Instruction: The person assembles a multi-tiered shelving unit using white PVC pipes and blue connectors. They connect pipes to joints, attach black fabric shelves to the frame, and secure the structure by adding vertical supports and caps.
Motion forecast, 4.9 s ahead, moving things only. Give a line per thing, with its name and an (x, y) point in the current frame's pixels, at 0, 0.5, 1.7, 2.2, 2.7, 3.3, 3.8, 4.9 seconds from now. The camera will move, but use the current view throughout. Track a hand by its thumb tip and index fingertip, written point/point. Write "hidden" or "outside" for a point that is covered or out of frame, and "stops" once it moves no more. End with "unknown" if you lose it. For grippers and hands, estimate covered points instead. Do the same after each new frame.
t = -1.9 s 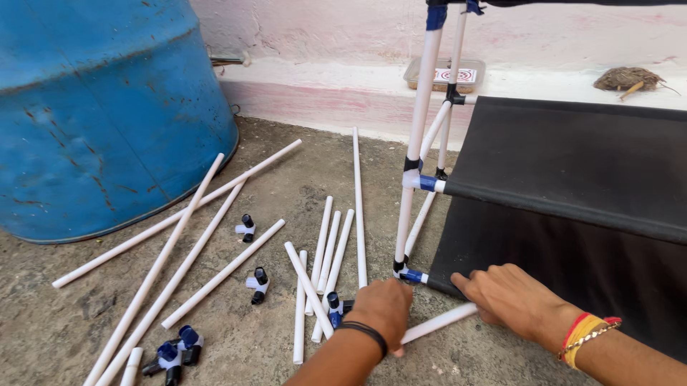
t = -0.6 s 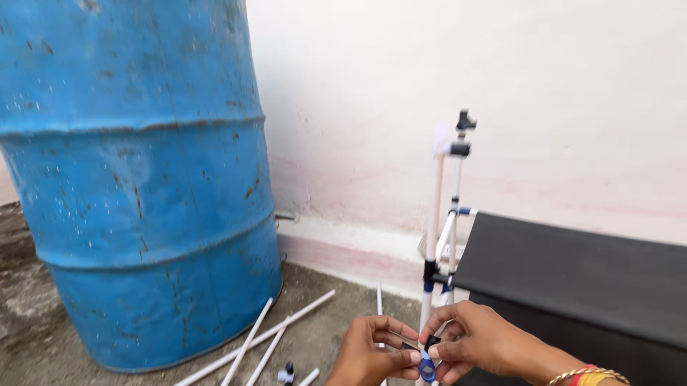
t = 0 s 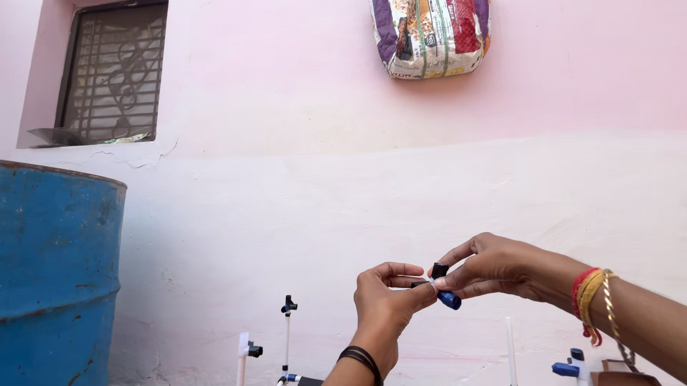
blue and black pipe connector: (438, 287) (549, 251) (523, 309) (520, 303) (522, 305) (519, 308) (516, 308) (525, 296)
left hand: (435, 291)/(419, 275) (538, 252)/(526, 246) (520, 329)/(509, 323) (517, 329)/(504, 325) (517, 341)/(507, 329) (516, 344)/(506, 331) (527, 354)/(508, 339) (493, 350)/(479, 329)
right hand: (437, 283)/(440, 279) (531, 257)/(522, 252) (518, 328)/(518, 322) (525, 326)/(515, 320) (525, 325)/(518, 321) (526, 327)/(516, 325) (524, 334)/(514, 330) (536, 319)/(531, 300)

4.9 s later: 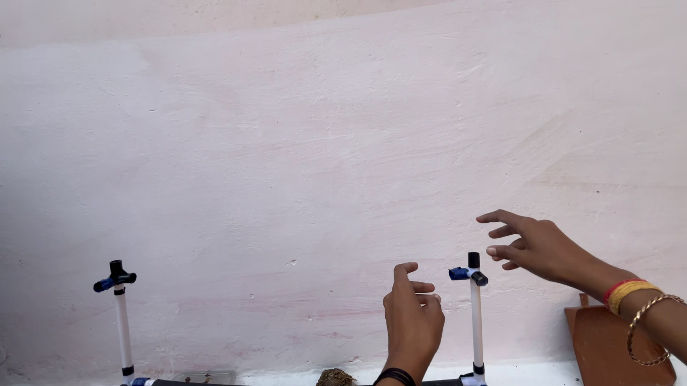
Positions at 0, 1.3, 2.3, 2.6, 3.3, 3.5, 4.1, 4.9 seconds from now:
left hand: (429, 300)/(414, 272) outside (513, 321)/(413, 130) outside unknown
right hand: (488, 254)/(483, 229) outside (435, 214)/(393, 161) outside outside outside outside outside

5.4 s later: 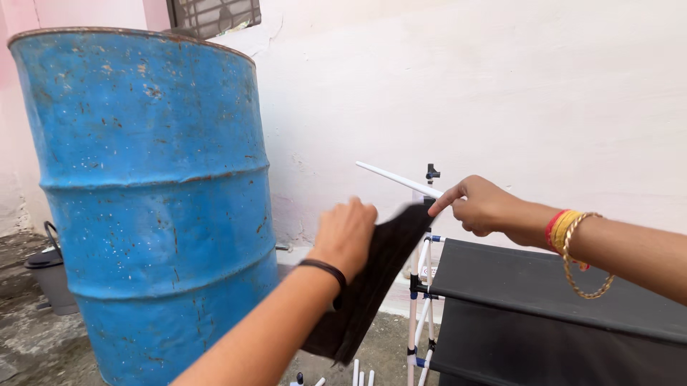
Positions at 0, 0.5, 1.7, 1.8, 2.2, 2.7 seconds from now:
black fabric shelf panel: (363, 284) outside outside stops
long white PVC pipe: (424, 190) (431, 319) outside outside outside outside
left hand: (358, 231)/(363, 226) (427, 364)/(434, 355) outside outside outside outside
right hand: (458, 217)/(436, 218) (459, 350)/(451, 334) outside outside outside outside

